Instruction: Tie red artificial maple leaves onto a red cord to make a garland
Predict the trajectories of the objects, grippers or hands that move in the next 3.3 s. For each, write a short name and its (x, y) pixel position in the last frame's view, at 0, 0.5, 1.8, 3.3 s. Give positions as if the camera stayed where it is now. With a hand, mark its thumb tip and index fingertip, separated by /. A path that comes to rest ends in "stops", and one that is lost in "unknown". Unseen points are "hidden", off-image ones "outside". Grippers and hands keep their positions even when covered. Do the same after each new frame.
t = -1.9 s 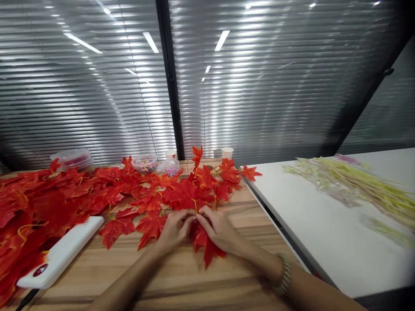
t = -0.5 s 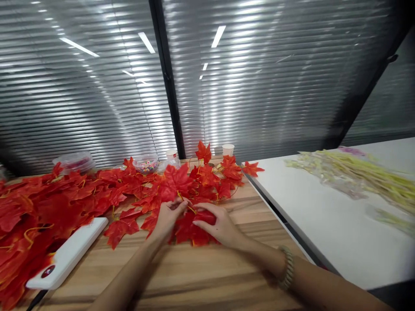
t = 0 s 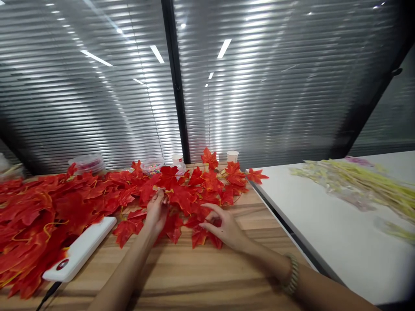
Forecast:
red maple leaf garland on red cord: (195, 195) (199, 198) (201, 199) (212, 209)
left hand: (165, 188)/(165, 191) (165, 190)/(166, 189) (212, 233)/(211, 214) (176, 193)/(186, 191)
right hand: (202, 224)/(201, 206) (205, 216)/(204, 217) (211, 211)/(209, 209) (206, 217)/(205, 217)

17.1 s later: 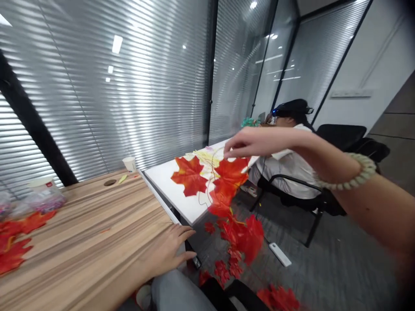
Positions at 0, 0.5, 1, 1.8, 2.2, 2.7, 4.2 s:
red maple leaf garland on red cord: (224, 199) (144, 163) (97, 214) (91, 223) (85, 238) (84, 247) (103, 254)
left hand: (193, 254)/(197, 232) (156, 179)/(162, 179) (77, 228)/(86, 228) (48, 229)/(51, 231) (0, 236)/(8, 240) outside (81, 240)/(82, 233)
right hand: (226, 157)/(228, 162) (86, 46)/(89, 52) unknown

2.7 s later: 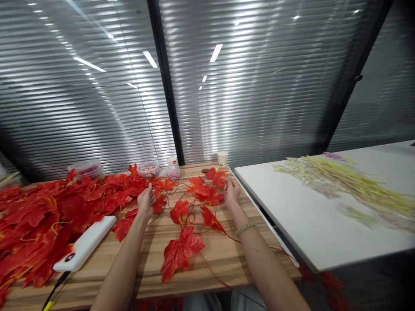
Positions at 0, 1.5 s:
red maple leaf garland on red cord: (193, 214) (204, 229)
left hand: (154, 184)/(151, 193) (191, 207)/(192, 202)
right hand: (230, 176)/(223, 181) (209, 177)/(205, 167)

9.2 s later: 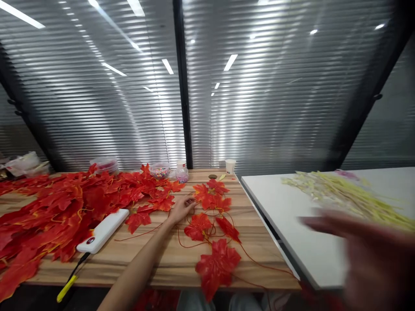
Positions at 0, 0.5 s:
red maple leaf garland on red cord: (213, 229) (220, 234)
left hand: (196, 202)/(197, 200) (212, 247)/(217, 234)

